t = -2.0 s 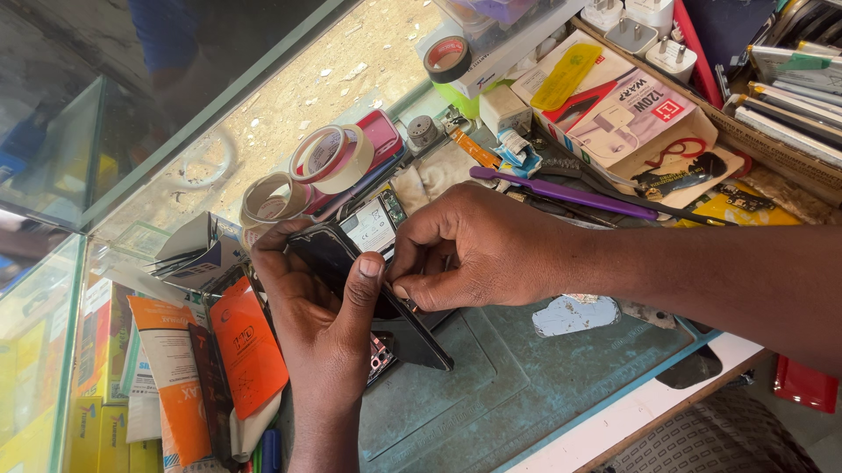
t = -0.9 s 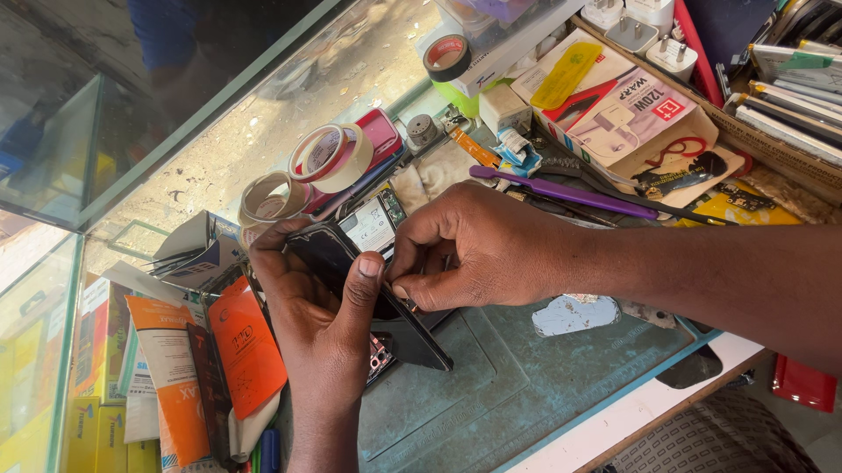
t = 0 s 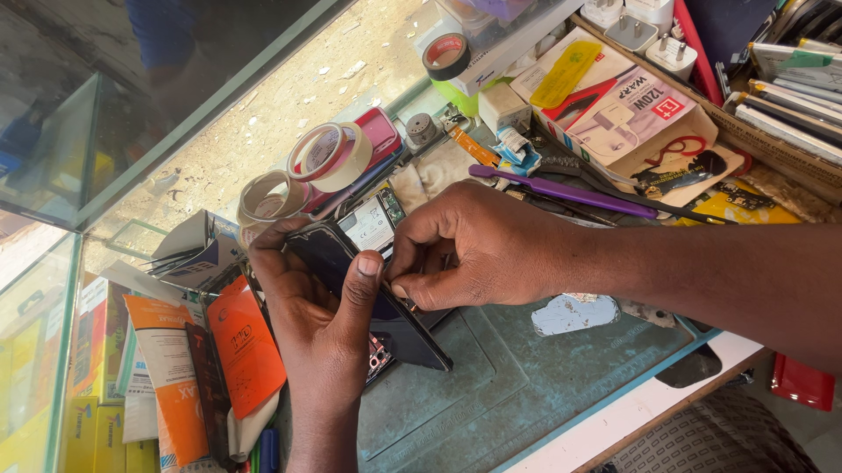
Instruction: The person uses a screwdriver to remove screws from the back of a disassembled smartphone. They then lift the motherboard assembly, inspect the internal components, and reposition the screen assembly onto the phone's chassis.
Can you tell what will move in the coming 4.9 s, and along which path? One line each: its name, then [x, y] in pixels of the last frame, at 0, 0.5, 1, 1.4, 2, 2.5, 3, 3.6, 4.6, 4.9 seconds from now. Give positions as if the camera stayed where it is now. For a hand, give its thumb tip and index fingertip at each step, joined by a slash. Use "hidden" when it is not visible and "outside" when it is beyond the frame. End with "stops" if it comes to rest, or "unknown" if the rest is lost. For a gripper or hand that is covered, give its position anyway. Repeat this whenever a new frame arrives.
black Vivo smartphone: [372, 297] [374, 298] [427, 312] [431, 308] [431, 304] [428, 298] [429, 300] [427, 302] [419, 310] [415, 315]
small brass screwdriver bit: hidden hidden hidden hidden [489, 270] [489, 270] [489, 270] [489, 265] [468, 228] [459, 234]
left hand: [375, 256]/[301, 211] [377, 251]/[306, 222] [345, 242]/[369, 239] [316, 246]/[371, 230] [321, 244]/[363, 219] [320, 245]/[359, 214] [332, 243]/[382, 229] [337, 241]/[379, 225] [323, 245]/[358, 243] [328, 242]/[356, 233]
right hand: [411, 302]/[403, 292] [401, 313]/[398, 283] [438, 307]/[430, 294] [435, 294]/[450, 280] [412, 248]/[463, 249] [408, 244]/[460, 242] [425, 198]/[462, 200] [499, 263]/[483, 258] [473, 240]/[452, 237] [463, 249]/[444, 251]

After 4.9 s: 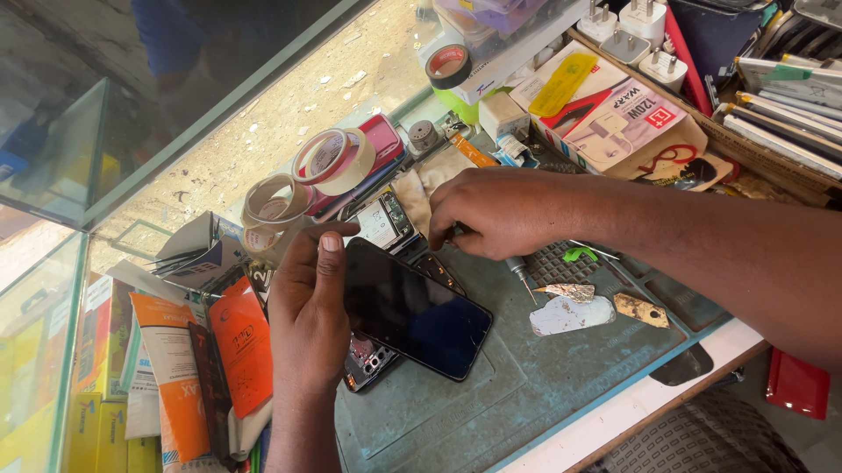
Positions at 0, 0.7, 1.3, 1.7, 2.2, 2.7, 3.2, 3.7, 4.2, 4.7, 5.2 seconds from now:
black Vivo smartphone: [410, 309] [419, 333] [422, 330] [422, 331] [421, 331] [423, 329] [427, 328] stops
left hand: [329, 236]/[355, 230] [344, 249]/[392, 259] [336, 242]/[390, 253] [337, 242]/[391, 253] [334, 242]/[391, 251] [335, 240]/[392, 249] [344, 241]/[393, 250] [341, 240]/[392, 246] [358, 244]/[388, 247] [370, 258]/[390, 244] [367, 261]/[388, 240]
right hand: [458, 249]/[440, 250] [450, 248]/[442, 247] [450, 247]/[445, 249] [452, 236]/[449, 235] [458, 258]/[455, 261] [458, 248]/[444, 247] [483, 234]/[458, 242] [483, 247]/[480, 257] [456, 229]/[442, 213] [456, 239]/[452, 229] [460, 236]/[453, 228]

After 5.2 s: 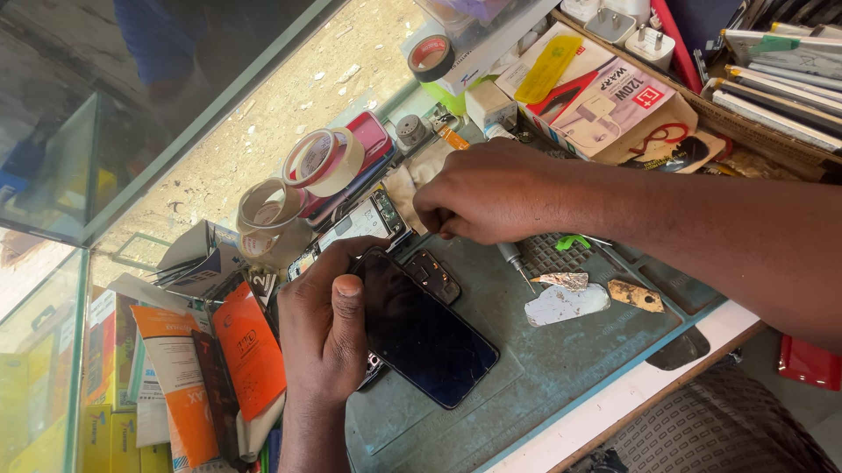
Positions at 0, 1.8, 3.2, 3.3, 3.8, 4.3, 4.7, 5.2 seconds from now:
right hand: [452, 236]/[445, 228] [469, 236]/[467, 226] [464, 217]/[456, 205] stops

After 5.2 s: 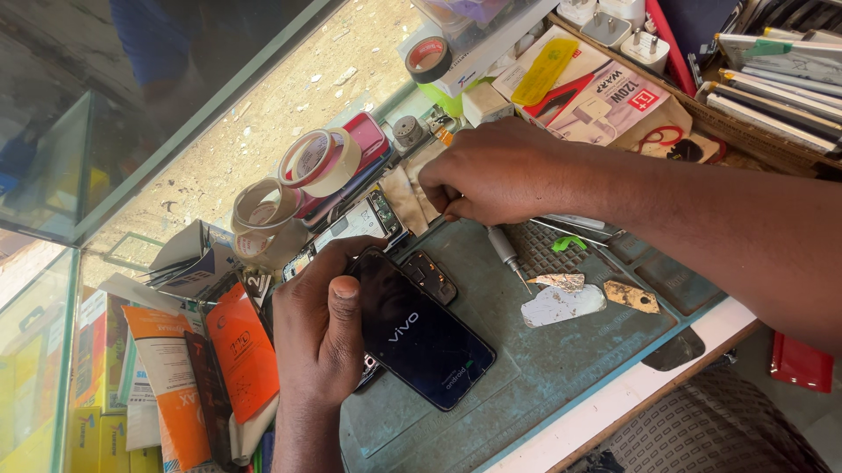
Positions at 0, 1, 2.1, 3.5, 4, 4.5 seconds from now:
small brass screwdriver bit: hidden [491, 282] [466, 209] [471, 213] [468, 206] hidden
right hand: [457, 217]/[452, 205] [489, 293]/[488, 278] [465, 237]/[468, 228] [470, 234]/[475, 225] [463, 232]/[463, 217] [460, 224]/[456, 210]

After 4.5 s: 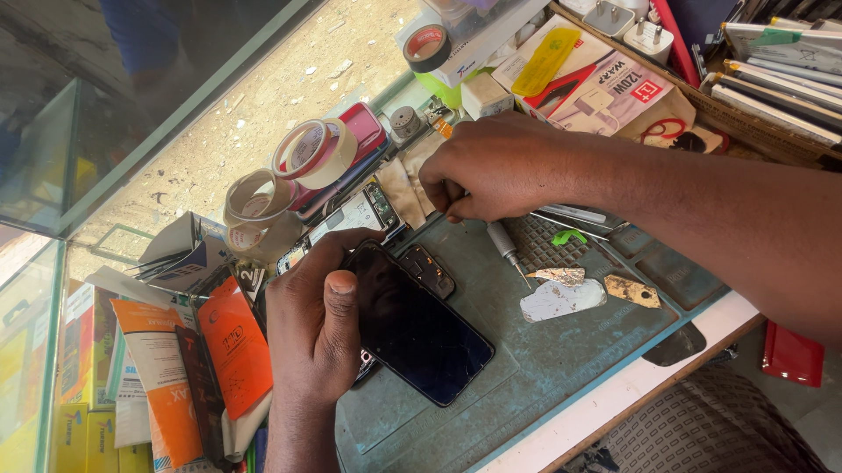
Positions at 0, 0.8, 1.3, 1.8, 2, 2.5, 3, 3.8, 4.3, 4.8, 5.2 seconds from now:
right hand: [459, 221]/[455, 207] [459, 231]/[457, 217] [459, 220]/[450, 213] [460, 225]/[454, 215] [458, 222]/[452, 211] [458, 223]/[453, 214] [465, 231]/[462, 219] [459, 219]/[450, 212] [459, 228]/[444, 222] [456, 225]/[436, 215] [440, 224]/[427, 216]

